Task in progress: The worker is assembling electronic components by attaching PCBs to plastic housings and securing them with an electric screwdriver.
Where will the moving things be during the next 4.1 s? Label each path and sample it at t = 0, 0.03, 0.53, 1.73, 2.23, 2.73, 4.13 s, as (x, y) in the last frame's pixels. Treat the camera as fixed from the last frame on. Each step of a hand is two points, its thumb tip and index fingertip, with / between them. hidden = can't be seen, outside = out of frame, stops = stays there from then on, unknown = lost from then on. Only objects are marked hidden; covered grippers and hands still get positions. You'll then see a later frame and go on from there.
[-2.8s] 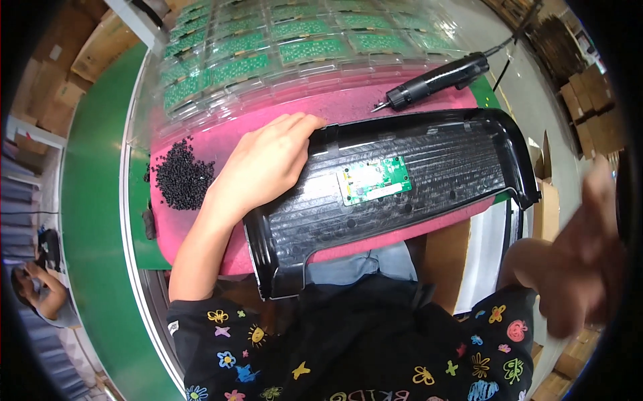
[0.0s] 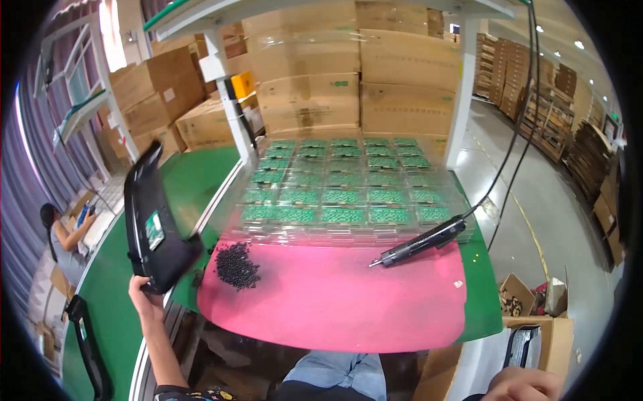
black plastic housing: (156, 229) (151, 234) (146, 242) (145, 268) stops
black plastic housing: (522, 348) (522, 348) (522, 348) (527, 375) (399, 321) (367, 303) (364, 302)
left hand: (145, 276)/(146, 267) (141, 276)/(143, 271) (130, 245)/(134, 243) outside/(455, 393) (292, 317)/(308, 299) (334, 271)/(331, 258) (325, 274)/(317, 265)
right hand: outside/(522, 398) outside/(504, 397) (456, 391)/(477, 387) (513, 384)/(515, 381) (422, 356)/(418, 345) (416, 190)/(418, 181) (426, 163)/(419, 145)

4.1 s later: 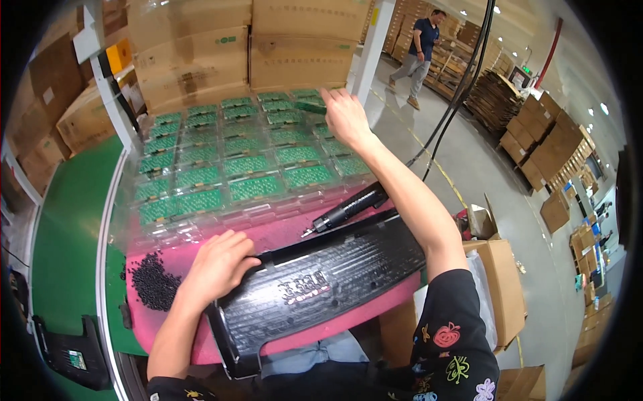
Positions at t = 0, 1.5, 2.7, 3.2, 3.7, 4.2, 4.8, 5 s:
black plastic housing: (320, 286) (315, 288) (306, 293) stops
green circuit board: (310, 107) (296, 119) (258, 276) (307, 264) (300, 277) (298, 285) (293, 289) (293, 289)
left hand: (258, 263)/(246, 256) (254, 266)/(250, 248) (270, 296)/(269, 236) (286, 301)/(280, 245) (278, 303)/(278, 264) (274, 312)/(275, 280) (262, 279)/(254, 262) (182, 258)/(178, 250)
right hand: (337, 111)/(328, 93) (318, 119)/(311, 126) (257, 292)/(250, 234) (335, 291)/(323, 227) (342, 289)/(329, 252) (338, 293)/(322, 263) (377, 228)/(374, 193) (396, 177)/(396, 159)

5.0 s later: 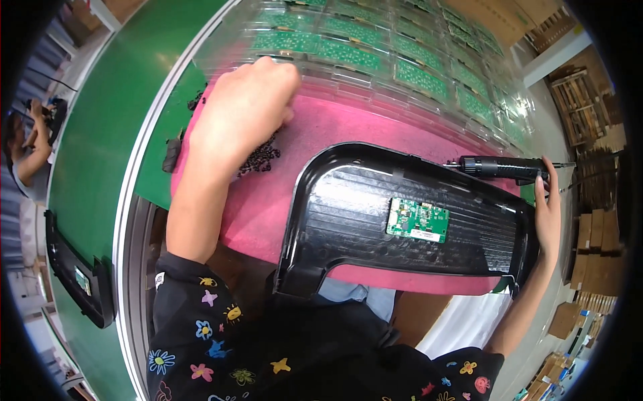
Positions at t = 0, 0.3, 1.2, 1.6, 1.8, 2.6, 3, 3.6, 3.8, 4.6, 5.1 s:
black electric screwdriver: (502, 167) (512, 153) (537, 277) (534, 284) (535, 279) (539, 248) (540, 255) (549, 246) (545, 227) (543, 228) (517, 281)
left hand: (281, 112)/(281, 99) (267, 123)/(269, 112) (410, 208)/(418, 200) (408, 227)/(418, 209) (402, 227)/(412, 205) (406, 220)/(421, 195) (398, 217)/(413, 203) (404, 204)/(417, 190) (392, 213)/(397, 200) (385, 222)/(380, 209) (399, 237)/(400, 216)
right hand: (539, 176)/(546, 159) (543, 146)/(570, 140) (587, 324)/(593, 276) (579, 343)/(589, 294) (584, 326)/(587, 282) (591, 261)/(579, 222) (589, 285)/(583, 232) (584, 264)/(570, 218) (564, 225)/(547, 194) (552, 222)/(537, 188) (559, 350)/(575, 296)

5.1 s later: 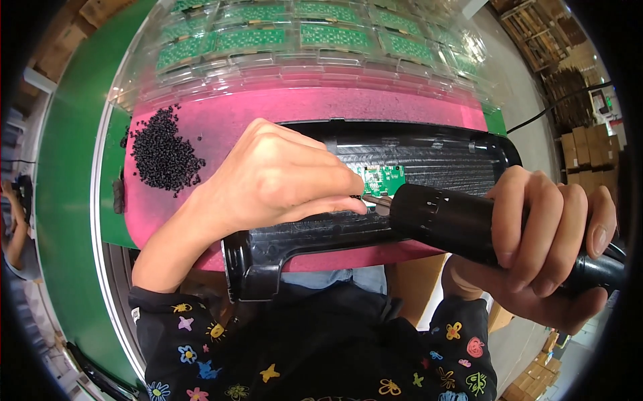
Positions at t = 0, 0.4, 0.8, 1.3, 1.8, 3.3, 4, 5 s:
black electric screwdriver: (497, 231) (500, 242) (492, 235) (470, 145) (450, 105) (454, 193) (455, 212) (516, 197)
left hand: (349, 208)/(342, 186) (354, 216)/(353, 188) (351, 211)/(340, 189) (311, 159)/(310, 152) (311, 162)/(308, 155) (326, 170)/(322, 156) (329, 196)/(333, 180) (333, 194)/(321, 109)
right hand: (576, 304)/(583, 233) (587, 314)/(591, 244) (561, 335)/(589, 239) (499, 140)/(438, 89) (416, 104)/(378, 83) (443, 239)/(416, 150) (510, 305)/(473, 176) (569, 208)/(529, 155)

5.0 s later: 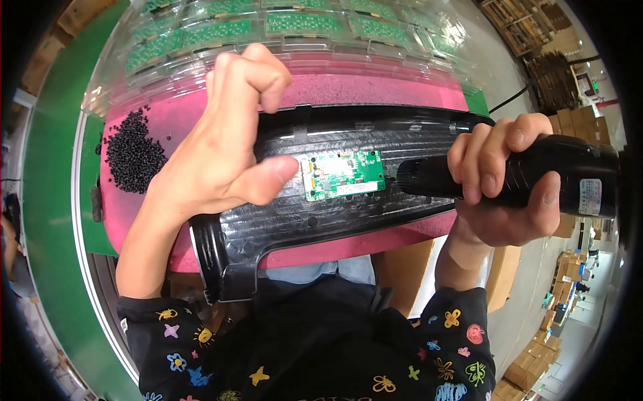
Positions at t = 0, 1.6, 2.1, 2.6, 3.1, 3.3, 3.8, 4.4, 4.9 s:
black plastic housing: (347, 175) (352, 198) (400, 183) (190, 152) (53, 146) (57, 158) (41, 186) (58, 163) (54, 173)
green circuit board: (343, 175) (351, 200) (354, 193) hidden hidden hidden (52, 181) hidden hidden
black electric screwdriver: (502, 175) (464, 84) (416, 73) stops
white foam sheet: (428, 276) (428, 276) (428, 276) (428, 276) (516, 263) (524, 258) (472, 318) (505, 282) (590, 247)
left hand: (302, 184)/(283, 95) (289, 156)/(285, 139) (260, 145)/(260, 132) (28, 194)/(28, 192) (27, 197)/(27, 189) (37, 206)/(36, 197) (49, 207)/(48, 199) (67, 166)/(53, 149) (49, 180)/(46, 186)
right hand: (563, 185)/(514, 129) (517, 73)/(496, 70) (519, 226)/(531, 225) (422, 258)/(439, 260) (431, 259)/(433, 261) (438, 260)/(437, 261) (438, 260)/(445, 260) (569, 313)/(570, 305) (464, 244)/(492, 247)

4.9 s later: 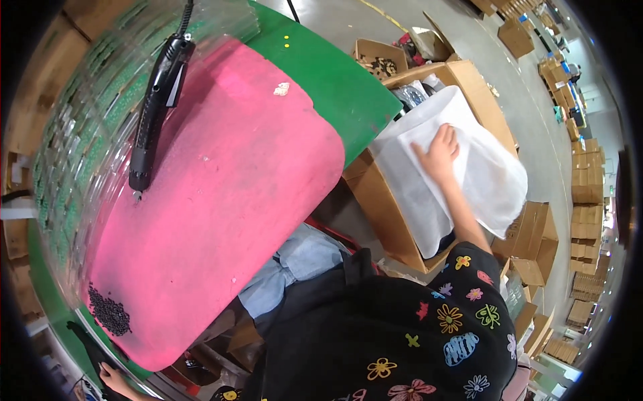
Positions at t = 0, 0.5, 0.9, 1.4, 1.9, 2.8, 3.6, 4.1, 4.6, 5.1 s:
black plastic housing: (95, 356) (100, 355) (125, 346) (125, 346) (125, 346) (125, 346) (125, 346) hidden hidden hidden
white foam sheet: (447, 165) (437, 174) (444, 171) (499, 165) (525, 192) (482, 115) (489, 110) (371, 203) (410, 242) (390, 324)
left hand: (100, 361)/(102, 366) (102, 376)/(95, 376) (117, 382)/(78, 363) (354, 287)/(366, 271) (366, 237)/(379, 221) (348, 231)/(355, 223) (371, 243)/(368, 215) (348, 233)/(344, 211) (374, 270)/(385, 247) (382, 282)/(389, 272)
right hand: (414, 144)/(446, 122) (398, 181)/(404, 175) (456, 176)/(453, 174) (575, 208)/(570, 200) (587, 185)/(589, 178) (468, 144)/(470, 133) (508, 182)/(508, 166) (393, 264)/(405, 216) (441, 290)/(460, 265) (396, 335)/(409, 323)

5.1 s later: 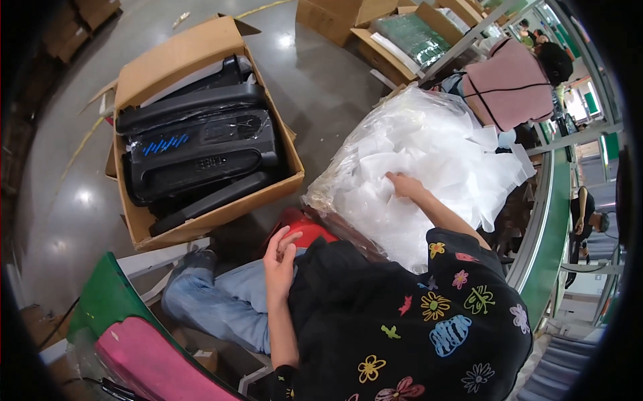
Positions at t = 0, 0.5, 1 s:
left hand: (291, 243)/(288, 227) (294, 243)/(291, 231) (268, 268)/(260, 256)
right hand: (394, 194)/(385, 174) (360, 176)/(366, 169) (284, 197)/(288, 187)

